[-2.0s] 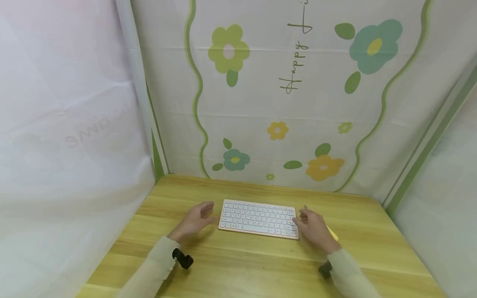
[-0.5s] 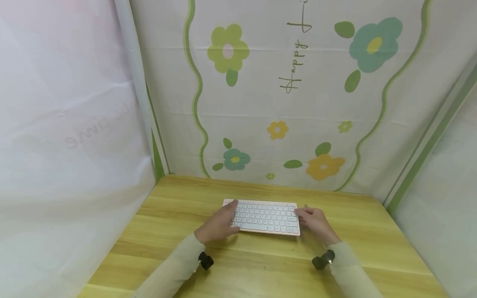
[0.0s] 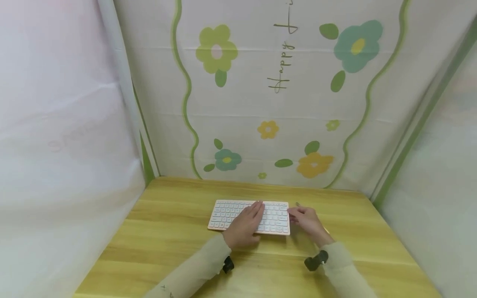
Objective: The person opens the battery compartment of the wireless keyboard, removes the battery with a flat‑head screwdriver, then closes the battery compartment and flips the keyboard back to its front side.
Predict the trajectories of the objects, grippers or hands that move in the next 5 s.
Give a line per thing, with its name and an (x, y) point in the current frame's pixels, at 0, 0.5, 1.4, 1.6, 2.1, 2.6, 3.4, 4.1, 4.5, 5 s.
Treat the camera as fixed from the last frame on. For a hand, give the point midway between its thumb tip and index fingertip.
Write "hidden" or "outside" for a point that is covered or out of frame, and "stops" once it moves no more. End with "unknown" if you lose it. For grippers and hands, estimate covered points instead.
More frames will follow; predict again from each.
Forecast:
pink wireless keyboard with white keys: (250, 217) (249, 216) (245, 203) (254, 188) (227, 195) (223, 201) (245, 204) (248, 222) stops
small pink battery cover: hidden hidden hidden hidden hidden hidden (275, 195) (275, 209) stops
left hand: (261, 222) (262, 219) (254, 200) (249, 192) (227, 188) (217, 194) (208, 197) (212, 221) (212, 225) (211, 226)
right hand: (289, 213) (289, 212) (284, 202) (278, 205) (262, 218) (254, 223) (283, 209) (286, 223) (285, 225) (286, 227)

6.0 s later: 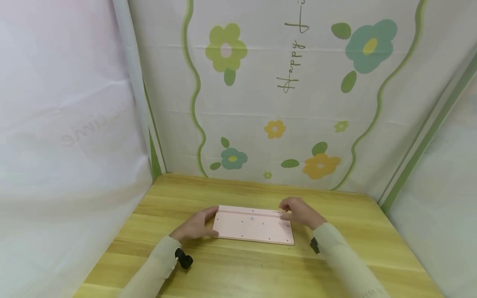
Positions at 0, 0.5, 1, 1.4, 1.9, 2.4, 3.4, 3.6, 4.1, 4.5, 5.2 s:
right hand: (281, 216) (279, 216) (279, 216) (279, 216) (279, 215) (280, 213) (281, 207) (284, 203) (307, 206) (321, 220) (318, 227)

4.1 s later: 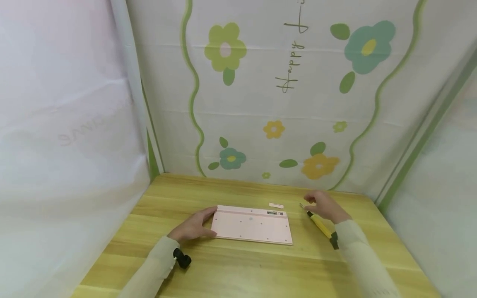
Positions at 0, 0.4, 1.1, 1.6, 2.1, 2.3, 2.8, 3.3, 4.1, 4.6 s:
yellow-handled flat-head screwdriver: (316, 220) (316, 220) (316, 219) (315, 218) (312, 213) (310, 212) (299, 210) (293, 209) (287, 206) (296, 211)
right hand: (306, 206) (319, 220) (316, 226) (317, 224) (314, 219) (311, 218) (300, 216) (296, 215) (294, 210) (300, 216)

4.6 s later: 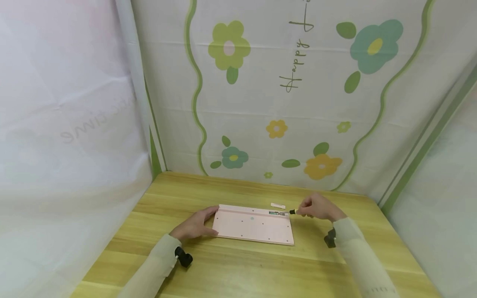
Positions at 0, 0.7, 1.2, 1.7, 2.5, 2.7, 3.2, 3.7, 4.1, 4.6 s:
yellow-handled flat-head screwdriver: (298, 212) (309, 211) (323, 214) (320, 219) (323, 224) stops
right hand: (302, 217) (310, 216) (324, 218) (322, 224) (321, 222) (315, 218) (286, 213) (279, 217) (278, 216) (285, 211)

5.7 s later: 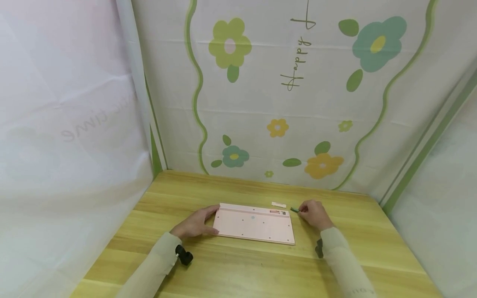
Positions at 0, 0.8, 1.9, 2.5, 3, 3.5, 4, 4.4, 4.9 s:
right hand: (300, 215) (300, 214) (278, 206) (279, 205) (278, 208) (279, 212) stops

